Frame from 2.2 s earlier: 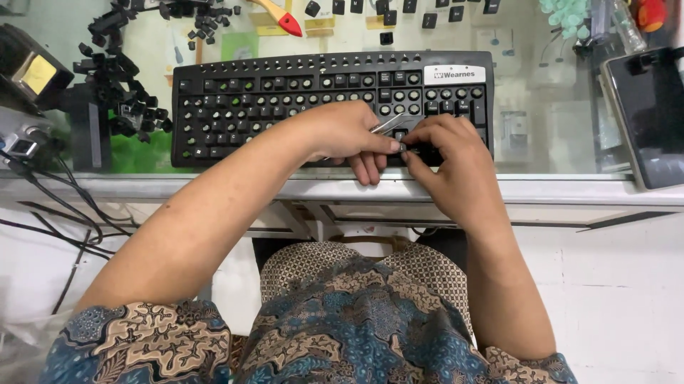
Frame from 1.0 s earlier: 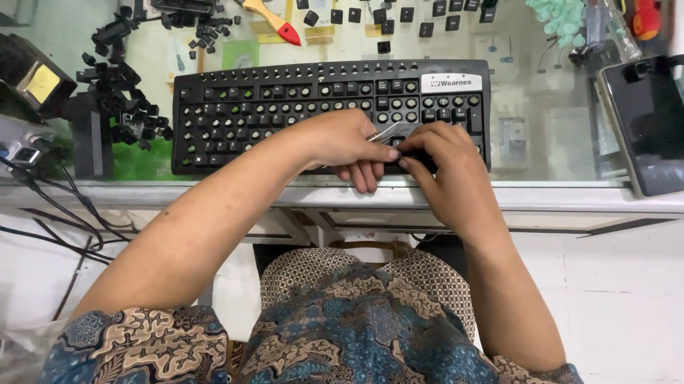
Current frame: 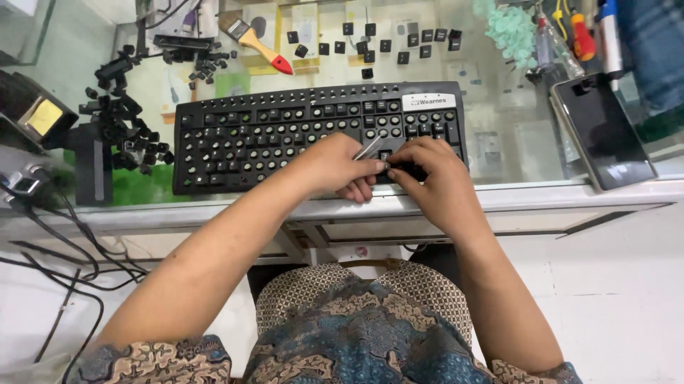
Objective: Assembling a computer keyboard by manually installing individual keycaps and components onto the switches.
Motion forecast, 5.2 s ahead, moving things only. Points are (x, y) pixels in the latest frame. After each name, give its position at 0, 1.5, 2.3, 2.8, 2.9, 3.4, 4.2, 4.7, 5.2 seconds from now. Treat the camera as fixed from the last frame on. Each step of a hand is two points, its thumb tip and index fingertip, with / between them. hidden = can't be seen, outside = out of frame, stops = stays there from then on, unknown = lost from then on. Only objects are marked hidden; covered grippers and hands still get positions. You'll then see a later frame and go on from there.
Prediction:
metal tweezers: (364, 151) (233, 80) stops
left hand: (383, 167)/(374, 184) (373, 166)/(381, 155) (381, 169)/(388, 163) (382, 167)/(388, 166) stops
right hand: (393, 171)/(390, 161) (394, 165)/(390, 156) (404, 166)/(395, 156) (403, 169)/(395, 163) (402, 169)/(395, 164) (393, 167)/(389, 161) (406, 162)/(396, 156) (400, 166)/(391, 159) (395, 168)/(394, 167)

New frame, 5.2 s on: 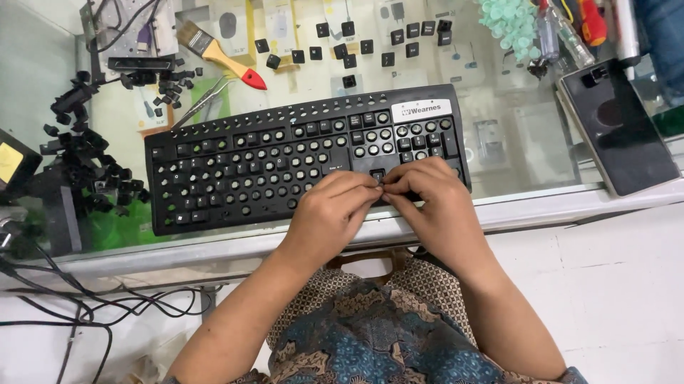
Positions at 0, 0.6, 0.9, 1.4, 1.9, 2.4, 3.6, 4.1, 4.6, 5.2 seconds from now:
black keycap: (382, 191) (382, 185) (383, 186) (382, 185) (381, 184) (383, 188) hidden hidden (480, 99) (480, 99)
black keycap: hidden hidden hidden hidden hidden hidden hidden (84, 154) (168, 203) (335, 267)
left hand: (375, 193)/(384, 195) (374, 189)/(383, 187) (376, 192)/(383, 193) (375, 189)/(384, 191) (375, 189)/(382, 189) (376, 190)/(383, 184) (105, 199)/(97, 183) (90, 171)/(74, 145) (179, 216)/(156, 193) (337, 283)/(322, 265)
right hand: (390, 193)/(389, 194) (388, 190)/(388, 190) (389, 191)/(390, 192) (389, 189)/(388, 192) (387, 189)/(389, 191) (389, 193)/(383, 180) unknown

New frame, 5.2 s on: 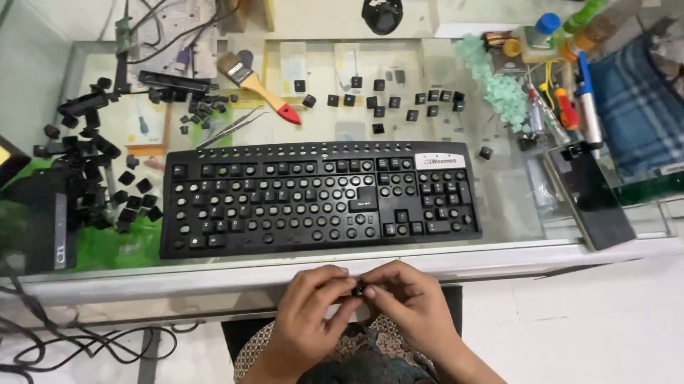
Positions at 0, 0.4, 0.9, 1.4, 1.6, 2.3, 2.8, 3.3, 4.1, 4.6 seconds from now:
black keycap: (359, 288) (362, 288) (437, 215) (428, 197) (475, 204) (473, 217) (480, 182) (464, 171) stops
left hand: (363, 304)/(352, 284) (354, 301)/(356, 287) (312, 258)/(319, 248) (315, 256)/(326, 245) (313, 255)/(325, 245) (312, 252)/(326, 245) (312, 254)/(326, 246) (310, 253)/(325, 245) (311, 253)/(326, 245) (325, 265)/(328, 237)
right hand: (367, 290)/(363, 283) (365, 296)/(360, 280) (438, 224)/(440, 207) (435, 206)/(434, 189) (482, 211)/(478, 197) (481, 223)/(474, 211) (484, 191)/(481, 177) (469, 175)/(465, 167) (470, 179)/(463, 164) (396, 216)/(384, 185)

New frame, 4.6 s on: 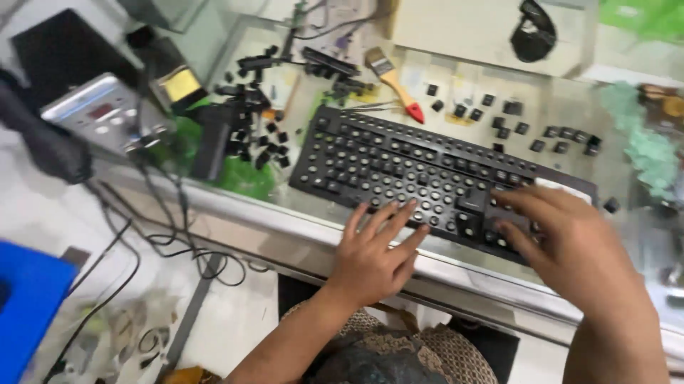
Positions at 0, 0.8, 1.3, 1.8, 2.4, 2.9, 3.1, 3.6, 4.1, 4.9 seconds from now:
black keycap: hidden (258, 79) (410, 262) (440, 268) (425, 276) (438, 271) (448, 237) (445, 227) (443, 222) (450, 223)
left hand: (416, 251)/(431, 226) (271, 92)/(270, 75) (409, 284)/(409, 242) (444, 291)/(446, 261) (424, 288)/(424, 276) (439, 269)/(445, 264) (455, 238)/(461, 228) (456, 226)/(463, 218) (446, 223)/(454, 211) (252, 112)/(274, 96)
right hand: (504, 229)/(499, 197) (496, 276)/(486, 267) (427, 276)/(441, 257) (447, 282)/(444, 258) (431, 294)/(431, 276) (448, 286)/(471, 264) (486, 253)/(507, 235) (485, 242)/(504, 225) (490, 245)/(504, 230) (571, 267)/(566, 257)

